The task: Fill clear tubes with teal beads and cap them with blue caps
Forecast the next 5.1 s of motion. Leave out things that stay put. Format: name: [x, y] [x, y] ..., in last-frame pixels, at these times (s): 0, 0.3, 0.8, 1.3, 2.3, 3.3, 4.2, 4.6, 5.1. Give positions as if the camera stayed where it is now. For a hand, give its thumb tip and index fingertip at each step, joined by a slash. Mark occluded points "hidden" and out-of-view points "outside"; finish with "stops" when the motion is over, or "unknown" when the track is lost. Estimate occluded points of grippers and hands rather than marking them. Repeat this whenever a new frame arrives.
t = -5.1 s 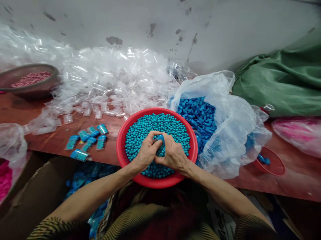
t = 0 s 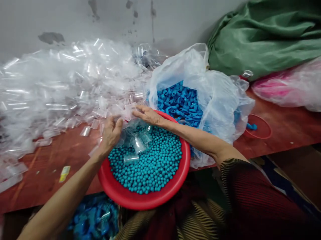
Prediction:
bunch of clear plastic tubes: [126, 115] [127, 117] [131, 128] [129, 125] [129, 133] stops
handful of blue caps: hidden hidden hidden hidden hidden [186, 99] [182, 109] [188, 99] [165, 126]
left hand: [121, 119]/[121, 116] [124, 124]/[121, 117] [122, 142]/[125, 135] [141, 145]/[139, 139] [144, 171]/[142, 168] [152, 150]/[150, 146] stops
right hand: [131, 113]/[129, 110] [130, 116]/[128, 110] [138, 156]/[136, 143] [139, 145]/[135, 145] [148, 138]/[148, 138] [183, 97]/[183, 96] [178, 112]/[178, 105] [181, 104]/[177, 100] [162, 123]/[158, 111]

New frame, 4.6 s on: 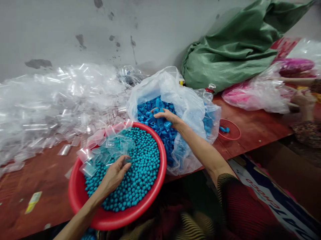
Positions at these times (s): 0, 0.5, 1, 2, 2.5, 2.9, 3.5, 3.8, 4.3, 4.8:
handful of blue caps: [159, 112] [141, 138] [138, 146] stops
clear plastic tube: hidden hidden hidden hidden [125, 159] [122, 160] [118, 168] [114, 173] [117, 175] [118, 175]
blue cap: hidden hidden hidden hidden hidden hidden hidden hidden [130, 157] [125, 166]
left hand: [130, 163]/[130, 159] [130, 164]/[131, 160] [130, 164]/[131, 160] [133, 167]/[130, 169] [133, 158]/[136, 155] [132, 161]/[136, 154] [124, 170]/[130, 165] [114, 172]/[122, 167] [119, 177]/[122, 174] [124, 176]/[124, 170]
right hand: [154, 117]/[151, 113] [138, 135]/[135, 124] [156, 121]/[158, 118] [153, 127]/[155, 119] [157, 128]/[157, 123] [150, 144]/[147, 142] [146, 156]/[142, 153] [147, 153]/[141, 153] [134, 154]/[134, 154] [128, 168]/[126, 164]

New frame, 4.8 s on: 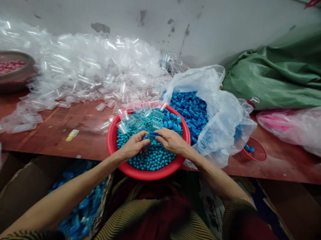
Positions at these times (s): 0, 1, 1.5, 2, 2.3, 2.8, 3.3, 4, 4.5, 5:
clear plastic tube: [148, 139] [148, 141] [148, 142] [150, 142] [151, 142] [96, 148] hidden hidden hidden hidden
blue cap: [153, 135] [150, 135] [150, 137] [150, 135] [150, 136] [101, 143] hidden hidden hidden hidden
clear plastic tube: hidden hidden hidden hidden hidden [151, 137] [153, 135] [159, 133] [155, 133] [155, 136]
left hand: [154, 141]/[152, 138] [153, 138]/[153, 131] [151, 139]/[150, 134] [156, 140]/[153, 131] [158, 137]/[154, 135] [106, 144]/[107, 139] [151, 140]/[152, 137] [161, 140]/[159, 138] [160, 135]/[159, 133] [157, 135]/[156, 133]
right hand: [157, 138]/[154, 134] [159, 142]/[150, 140] [155, 138]/[156, 129] [144, 155]/[149, 129] [145, 153]/[148, 132] [163, 133]/[161, 126] [161, 134]/[158, 133] [165, 129]/[162, 123] [166, 129]/[161, 124] [164, 130]/[160, 129]

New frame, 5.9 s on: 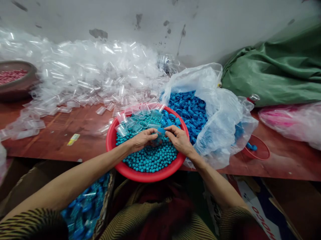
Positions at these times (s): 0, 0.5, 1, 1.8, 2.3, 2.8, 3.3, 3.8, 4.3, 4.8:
clear plastic tube: [156, 137] [153, 141] [150, 142] [152, 146] [141, 139] hidden hidden hidden hidden hidden
blue cap: [161, 131] [155, 135] [151, 136] [151, 139] [144, 134] hidden hidden hidden hidden hidden
left hand: [160, 135]/[159, 135] [159, 141]/[157, 130] [155, 141]/[155, 134] [157, 141]/[155, 136] [144, 138]/[144, 132] [107, 145]/[108, 142] [156, 138]/[151, 134] [154, 137]/[152, 128] [153, 135]/[153, 134] [147, 139]/[148, 132]
right hand: [166, 132]/[162, 131] [161, 137]/[155, 136] [161, 142]/[155, 137] [146, 155]/[149, 132] [152, 144]/[153, 124] [166, 131]/[161, 131] [164, 131]/[166, 129] [168, 140]/[165, 138] [180, 131]/[173, 126] [178, 134]/[172, 133]

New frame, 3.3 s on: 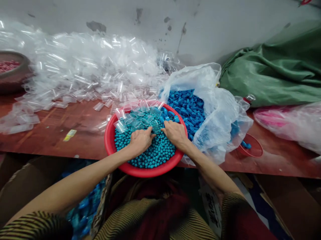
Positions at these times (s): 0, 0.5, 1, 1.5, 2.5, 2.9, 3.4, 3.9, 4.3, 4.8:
blue cap: hidden hidden [177, 125] [175, 128] hidden hidden hidden [159, 132] [154, 130] [155, 131]
left hand: [154, 135]/[150, 132] [153, 134]/[151, 125] [152, 132]/[152, 131] [146, 136]/[147, 129] [141, 152]/[143, 150] [151, 147]/[153, 144] [158, 145]/[161, 136] [157, 137]/[154, 135] [157, 134]/[154, 132] [158, 135]/[156, 127]
right hand: [163, 129]/[165, 126] [166, 137]/[164, 135] [178, 128]/[172, 124] [177, 131]/[171, 130] [162, 147]/[163, 147] [158, 141]/[160, 140] [162, 131]/[160, 126] [162, 135]/[157, 130] [159, 131]/[156, 133] [159, 133]/[157, 135]

